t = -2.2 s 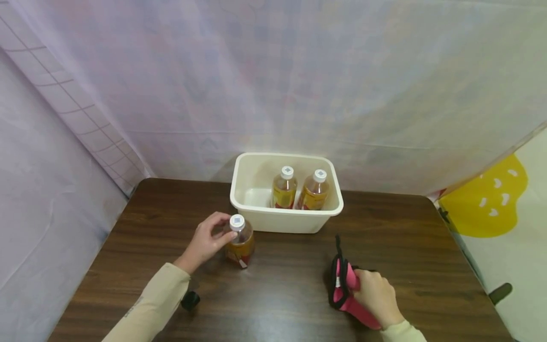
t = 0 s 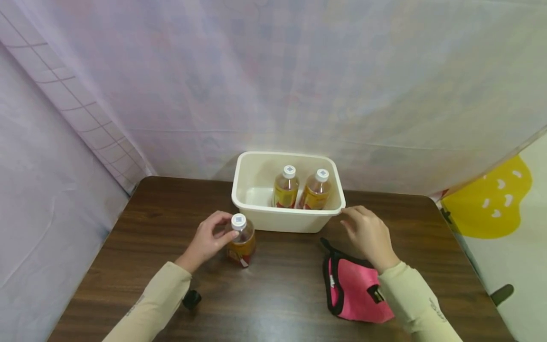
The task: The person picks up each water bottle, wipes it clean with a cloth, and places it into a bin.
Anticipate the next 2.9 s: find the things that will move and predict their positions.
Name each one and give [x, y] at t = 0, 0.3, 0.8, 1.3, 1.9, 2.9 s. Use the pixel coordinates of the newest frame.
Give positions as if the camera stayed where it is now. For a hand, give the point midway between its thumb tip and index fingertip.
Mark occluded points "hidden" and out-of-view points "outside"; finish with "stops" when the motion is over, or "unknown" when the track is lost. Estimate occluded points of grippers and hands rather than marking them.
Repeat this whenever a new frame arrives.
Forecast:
amber drink bottle with white cap: [243, 241] [242, 241] [242, 241] [243, 241] [231, 225] [255, 162]
left hand: [246, 225] [246, 225] [246, 225] [248, 224] [239, 201] [257, 142]

